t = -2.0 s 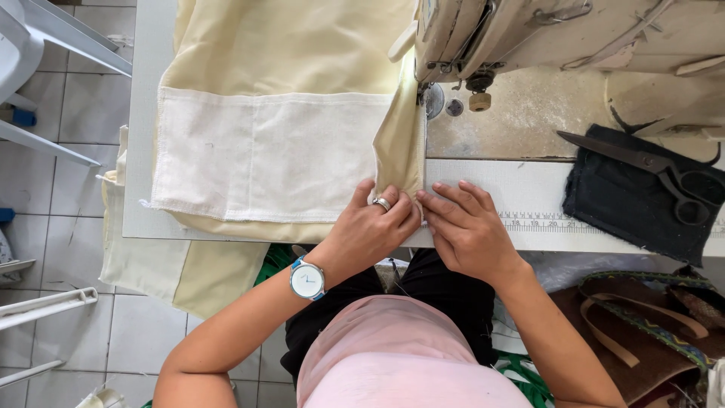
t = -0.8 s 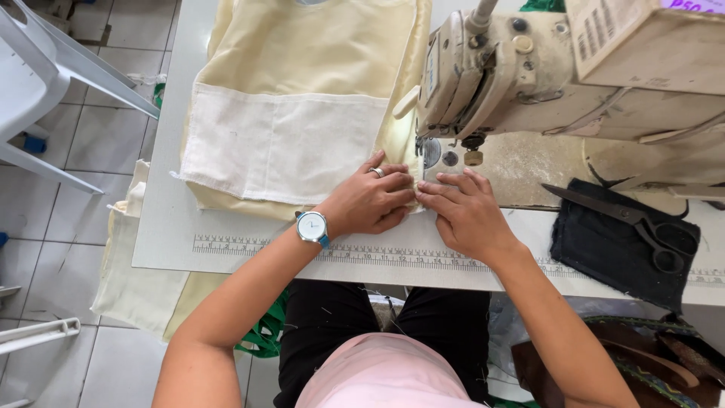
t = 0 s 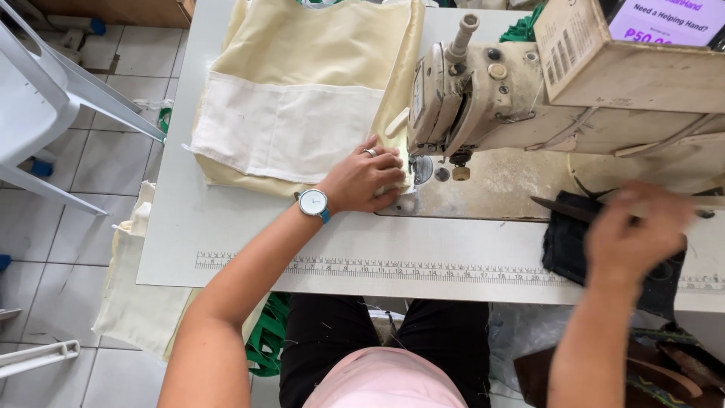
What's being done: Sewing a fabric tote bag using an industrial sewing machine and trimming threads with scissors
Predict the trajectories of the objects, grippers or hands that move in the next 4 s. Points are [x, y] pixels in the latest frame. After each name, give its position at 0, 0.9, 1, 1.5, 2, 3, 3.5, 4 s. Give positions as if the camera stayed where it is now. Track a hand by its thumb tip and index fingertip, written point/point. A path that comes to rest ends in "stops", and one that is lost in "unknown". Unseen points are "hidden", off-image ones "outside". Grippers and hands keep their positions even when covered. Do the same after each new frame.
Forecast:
cream tote bag with white pocket and green handles: [304, 96] [320, 89] [322, 87] [301, 93] stops
left hand: [399, 190]/[399, 181] [403, 187]/[407, 172] [405, 186]/[408, 172] [396, 186]/[400, 172] [397, 184]/[392, 159] stops
right hand: [622, 195]/[622, 185] [695, 210]/[717, 198] outside outside outside outside outside outside

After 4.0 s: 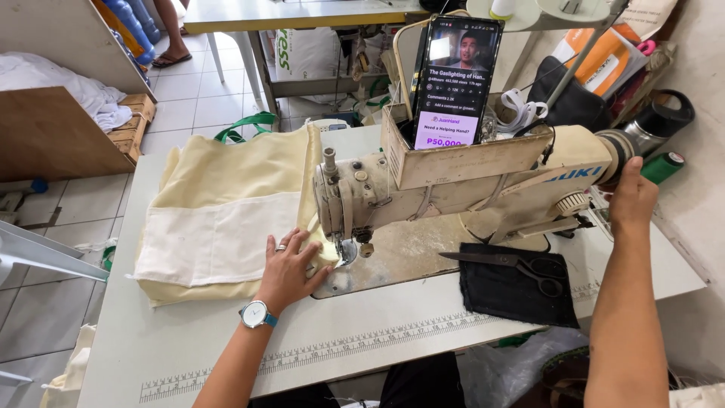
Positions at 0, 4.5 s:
cream tote bag with white pocket and green handles: [230, 213] [183, 256]
left hand: [330, 269]/[319, 249] outside
right hand: [636, 154]/[606, 183] [442, 269]/[434, 275]

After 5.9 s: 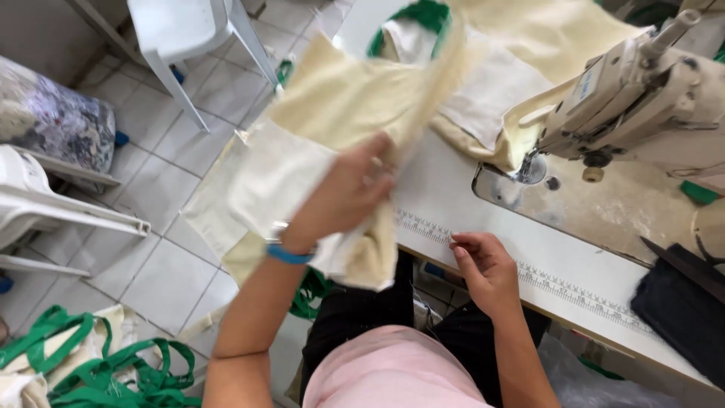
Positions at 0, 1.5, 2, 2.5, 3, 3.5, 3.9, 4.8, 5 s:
cream tote bag with white pocket and green handles: [334, 153] hidden hidden [420, 137] [388, 155] [402, 145] [404, 159] [397, 165] [393, 167]
white fabric pocket piece: hidden hidden outside outside [562, 271] [542, 255] [515, 249] [516, 263] [519, 262]
right hand: [457, 248]/[453, 237] outside outside outside [553, 236]/[574, 206] [500, 260]/[517, 223] [454, 251]/[462, 228] [516, 225]/[521, 216] [513, 213]/[519, 208]

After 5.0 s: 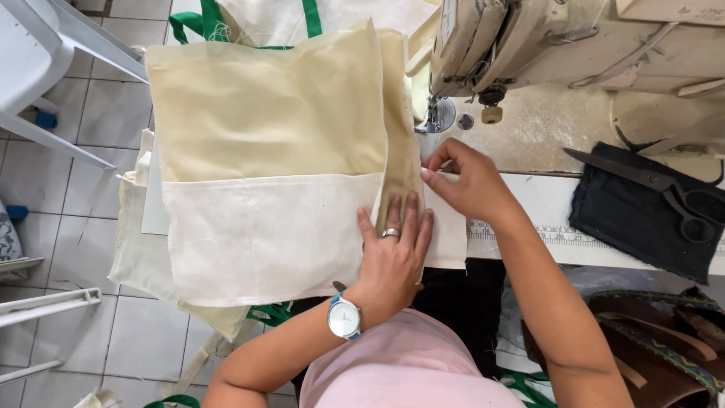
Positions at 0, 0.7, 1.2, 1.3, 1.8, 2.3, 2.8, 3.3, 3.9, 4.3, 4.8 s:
white fabric pocket piece: [446, 224] [435, 212] [429, 198] [424, 199] hidden hidden hidden hidden hidden hidden hidden
left hand: [417, 285]/[427, 212] [397, 239]/[410, 230] [377, 232]/[397, 230] [380, 236]/[399, 234] [398, 241]/[408, 235] [434, 255]/[410, 214] [405, 197]/[416, 171] [411, 185]/[408, 148] [415, 187]/[421, 161] [416, 193]/[397, 157] [414, 192]/[401, 149]
right hand: [426, 176]/[430, 167] [421, 214]/[419, 194] [399, 226]/[400, 200] [387, 226]/[391, 204] [398, 236]/[410, 217] [415, 241]/[426, 231] [415, 235]/[417, 223] [416, 237]/[414, 216] [418, 233]/[414, 222] [416, 232]/[409, 213] [419, 231]/[408, 212]

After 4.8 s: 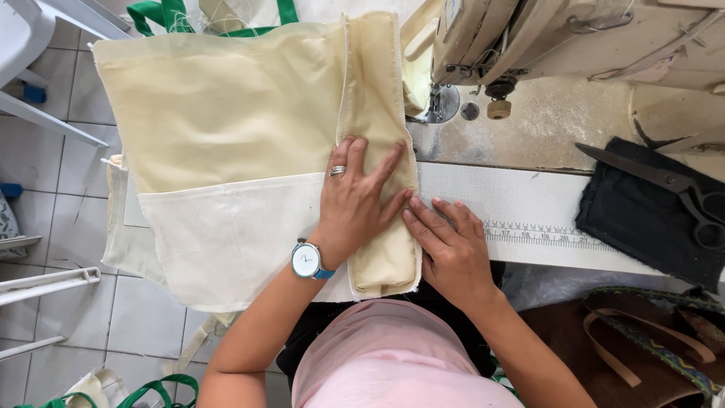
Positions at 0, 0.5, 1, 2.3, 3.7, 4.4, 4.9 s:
cream tote bag with white pocket and green handles: [263, 167] [270, 156] [291, 105] [288, 95] [290, 87] [287, 42] [290, 36]
left hand: [408, 191]/[395, 145] [413, 182]/[417, 133] [428, 134]/[429, 81] [429, 141]/[429, 81] [414, 210]/[414, 205] [419, 168]/[420, 157] [417, 162]/[415, 153]
right hand: [412, 233]/[401, 213] [417, 228]/[407, 201] [434, 183]/[423, 153] outside [433, 232]/[420, 214] [438, 191]/[426, 171] [464, 185]/[457, 162]

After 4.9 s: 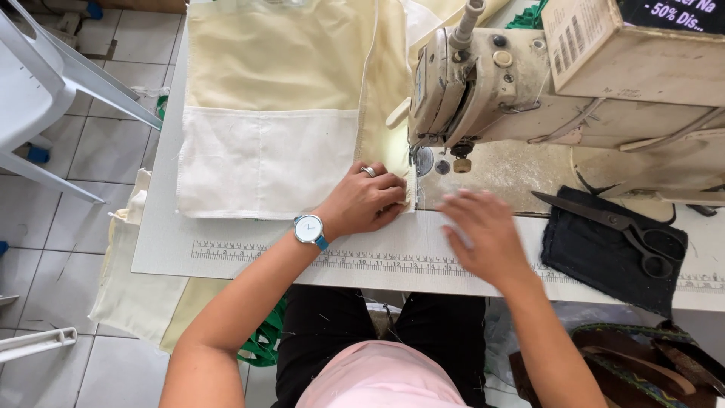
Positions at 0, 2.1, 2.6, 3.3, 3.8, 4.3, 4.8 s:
cream tote bag with white pocket and green handles: [294, 110] [287, 86] [255, 112] [235, 202] [247, 219] [237, 226] [235, 225]
large black scissors: [621, 226] [621, 226] [621, 226] [597, 226] [564, 238] [398, 192] [391, 183]
left hand: [401, 208]/[400, 200] [394, 171]/[391, 159] [371, 201]/[366, 184] [346, 106]/[326, 95] [352, 134]/[345, 142] [346, 153]/[342, 152] [344, 151]/[341, 151]

